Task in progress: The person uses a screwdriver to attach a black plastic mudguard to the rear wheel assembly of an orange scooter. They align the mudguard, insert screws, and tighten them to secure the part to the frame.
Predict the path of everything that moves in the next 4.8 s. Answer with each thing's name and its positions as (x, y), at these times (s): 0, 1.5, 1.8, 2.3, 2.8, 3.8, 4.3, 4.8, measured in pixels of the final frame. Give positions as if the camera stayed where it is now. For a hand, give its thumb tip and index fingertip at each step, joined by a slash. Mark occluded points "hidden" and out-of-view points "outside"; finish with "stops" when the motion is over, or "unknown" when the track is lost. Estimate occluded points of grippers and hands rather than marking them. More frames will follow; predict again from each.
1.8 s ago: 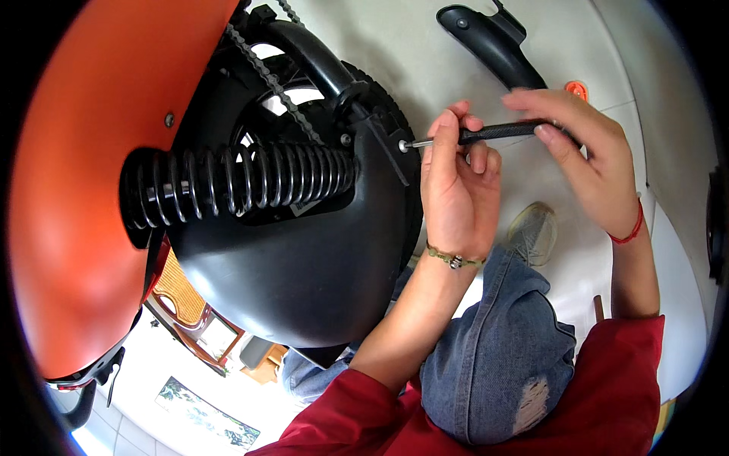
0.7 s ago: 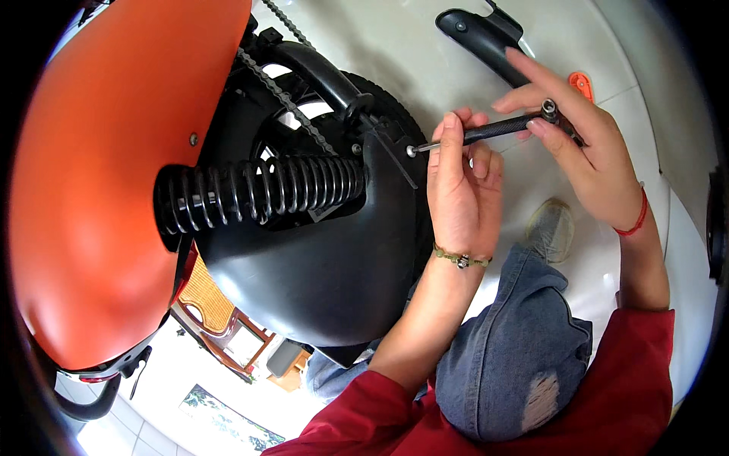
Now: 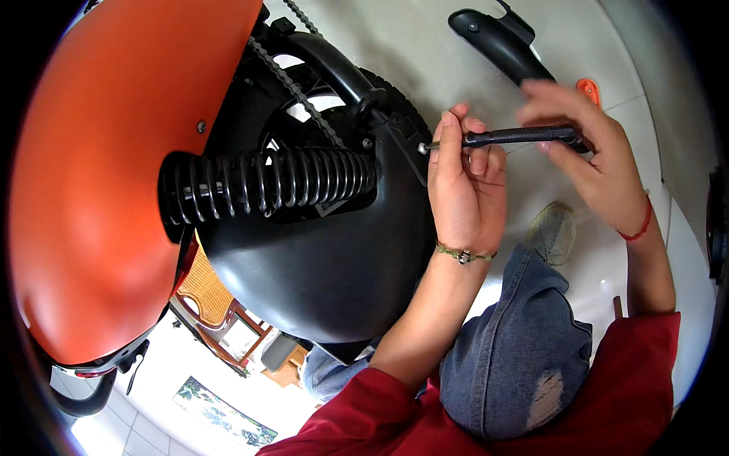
left hand: (444, 118)/(459, 113) (467, 116)/(477, 102) (482, 118)/(490, 104) (482, 127)/(478, 123) (478, 114)/(487, 103) (415, 134)/(446, 114) (420, 146)/(438, 126) (432, 148)/(436, 118)
right hand: (546, 147)/(529, 115) (559, 124)/(543, 106) (584, 102)/(560, 88) (575, 121)/(556, 111) (563, 136)/(548, 121) (562, 95)/(543, 62) (559, 101)/(534, 85) (555, 150)/(547, 172)

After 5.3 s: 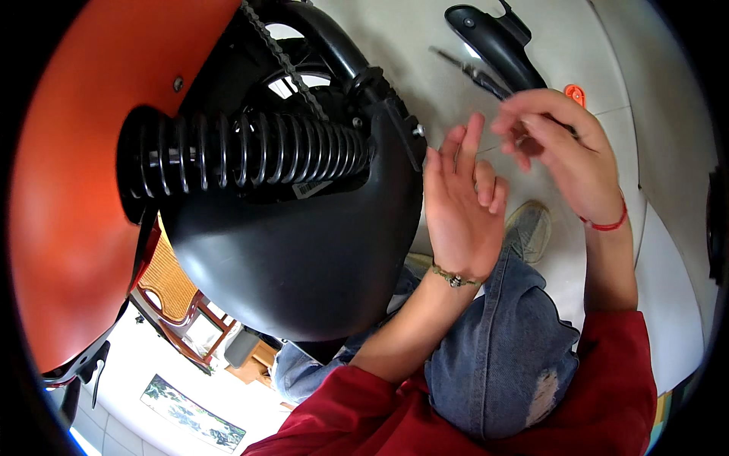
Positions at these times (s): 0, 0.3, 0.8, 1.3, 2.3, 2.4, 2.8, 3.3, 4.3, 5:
black L-shaped screwdriver: (497, 89) (462, 73) (477, 78) (474, 77) (515, 126) (525, 135) (560, 181) (563, 184) (551, 172) (516, 135)
silver screw: (419, 131) (422, 131) (427, 132) (436, 132) (511, 162) (512, 162) (512, 162) (512, 162) hidden hidden
silver screw: hidden hidden (471, 220) (473, 224) (478, 193) (479, 191) (477, 181) (487, 182) (470, 152) (434, 131)
left hand: (435, 150)/(463, 130) (464, 182)/(481, 180) (456, 188)/(472, 190) (465, 189)/(475, 188) (467, 190)/(477, 171) (469, 190)/(479, 172) (465, 179)/(469, 160) (472, 182)/(477, 160) (464, 155)/(459, 122) (427, 137)/(436, 100)
right hand: (536, 120)/(507, 114) (431, 127)/(438, 124) (432, 139)/(440, 130) (433, 143)/(437, 128) (512, 169)/(508, 162) (519, 177)/(515, 164) (595, 185)/(587, 168) (609, 177)/(594, 166) (589, 179)/(582, 165) (554, 136)/(543, 126)

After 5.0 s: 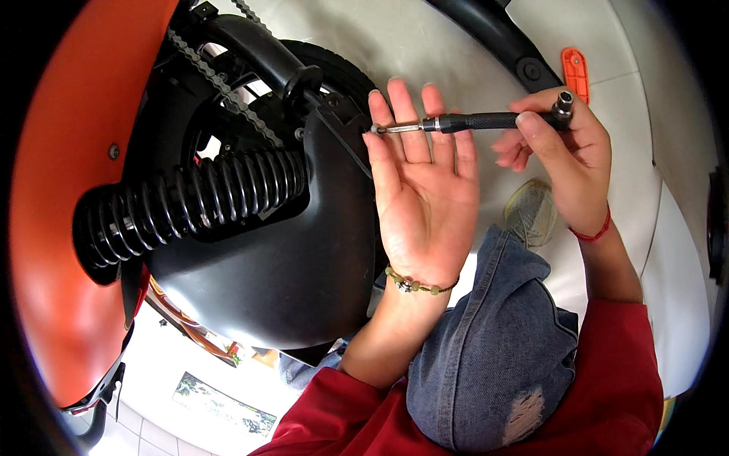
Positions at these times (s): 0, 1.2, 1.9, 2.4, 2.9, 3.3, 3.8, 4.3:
black L-shaped screwdriver: (478, 121) (466, 102) (475, 109) (470, 136) (474, 110) (473, 116) (470, 108) (473, 126)
left hand: (366, 139)/(376, 91) (416, 119)/(427, 74) (404, 113)/(427, 97) (423, 108)/(442, 104) (416, 102)/(442, 92) (421, 110)/(448, 103) (399, 106)/(419, 99) (411, 118)/(439, 112)
right hand: (530, 118)/(516, 105) (515, 94)/(489, 88) (533, 124)/(543, 120) (531, 147)/(538, 141) (548, 123)/(541, 115) (564, 149)/(542, 94) (559, 86)/(562, 128) (546, 100)/(544, 107)

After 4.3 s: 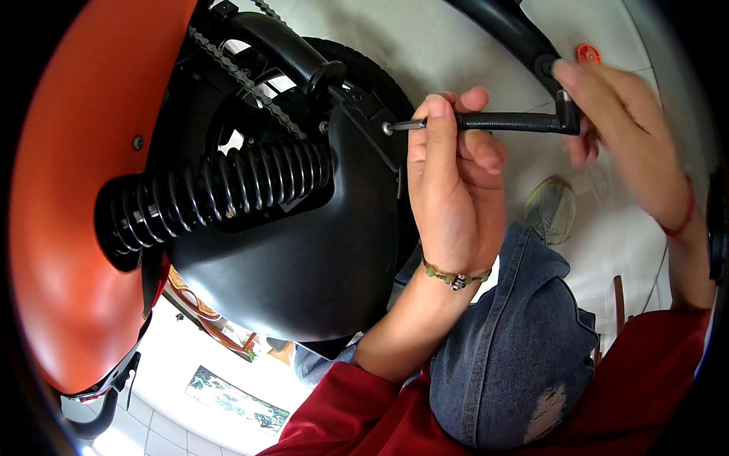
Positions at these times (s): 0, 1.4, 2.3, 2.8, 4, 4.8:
black L-shaped screwdriver: (490, 121) (480, 110) (486, 108) (493, 110) (561, 147) (571, 164)
orange reflector: (588, 55) (588, 55) (588, 55) (588, 55) (588, 55) (589, 74)
silver screw: hidden hidden hidden hidden (480, 131) (500, 151)
left hand: (431, 114)/(457, 108) (439, 116)/(461, 97) (418, 107)/(447, 98) (418, 110)/(444, 99) (500, 158)/(492, 136) (501, 156)/(499, 146)
right hand: (558, 95)/(557, 103) (557, 105)/(558, 142) (557, 113)/(542, 67) (551, 105)/(530, 90) (580, 147)/(576, 144) (593, 109)/(602, 86)

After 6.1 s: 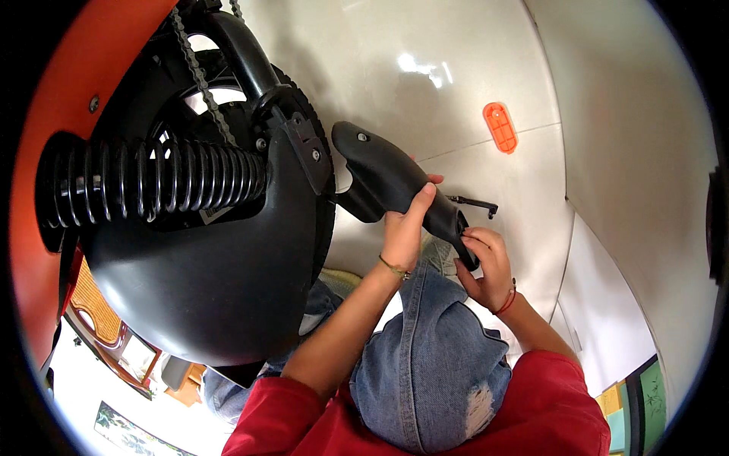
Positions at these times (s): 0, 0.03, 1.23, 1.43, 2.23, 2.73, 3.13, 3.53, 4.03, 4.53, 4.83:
black L-shaped screwdriver: (472, 202) (472, 202) (490, 165) (482, 169) (482, 185) (483, 189) (480, 198) (493, 208) (488, 205) (502, 205) (507, 225)
black plastic mudguard cover: (399, 185) (399, 184) (395, 172) (406, 175) (412, 180) (414, 190) (412, 198) (419, 203) (414, 209) (421, 213) (430, 217)
left hand: (428, 184)/(413, 163) (428, 187)/(414, 162) (425, 191)/(416, 156) (440, 207)/(434, 167) (441, 210)/(439, 178) (440, 222)/(435, 189) (440, 227)/(443, 194) (443, 232)/(444, 202) (442, 237)/(444, 208) (454, 237)/(442, 229) (455, 245)/(445, 235)
right hand: (466, 260)/(468, 239) (465, 261)/(468, 238) (518, 199)/(519, 182) (522, 207)/(526, 184) (514, 227)/(519, 211) (535, 218)/(509, 200) (505, 259)/(519, 205) (550, 242)/(548, 191) (542, 237)/(519, 233) (585, 243)/(545, 207) (583, 257)/(550, 230)

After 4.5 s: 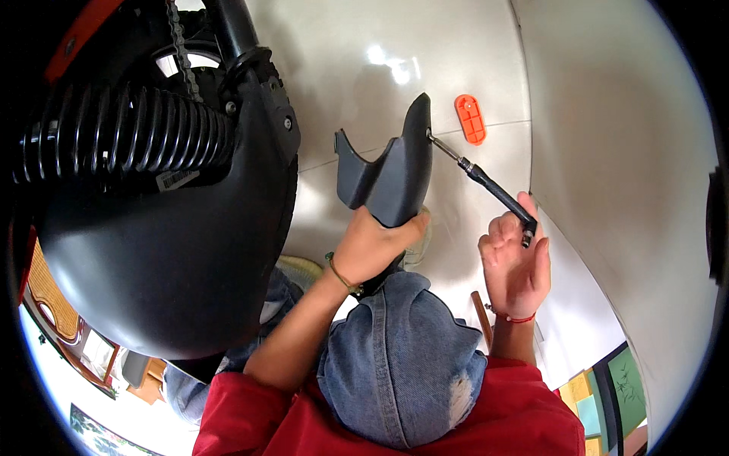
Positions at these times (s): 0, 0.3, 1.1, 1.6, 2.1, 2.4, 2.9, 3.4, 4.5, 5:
black L-shaped screwdriver: (487, 184) (495, 202) (485, 194) (499, 212) (516, 221) (524, 196) (448, 165) (441, 162) stops
black plastic mudguard cover: (396, 192) (406, 194) (407, 195) (437, 198) (434, 209) (381, 190) (360, 142) (388, 175) (353, 152) (347, 152)
orange reflector: (470, 119) (470, 119) (470, 119) (470, 119) (470, 119) (470, 119) (470, 119) (468, 118) (421, 192) (413, 202)
left hand: (423, 222)/(410, 214) (424, 230)/(413, 220) (421, 220)/(409, 198) (423, 237)/(411, 185) (416, 242)/(415, 179) (408, 214)/(390, 177) (399, 168)/(391, 157) (372, 134)/(406, 144) (353, 150)/(374, 151) (348, 148)/(367, 146)
right hand: (559, 232)/(519, 195) (559, 244)/(524, 217) (538, 210)/(507, 196) (549, 224)/(502, 232) (544, 214)/(521, 228) (525, 209)/(513, 219) (460, 186)/(454, 186) (463, 125)/(480, 114) (419, 219)/(440, 174) (417, 232)/(432, 187)

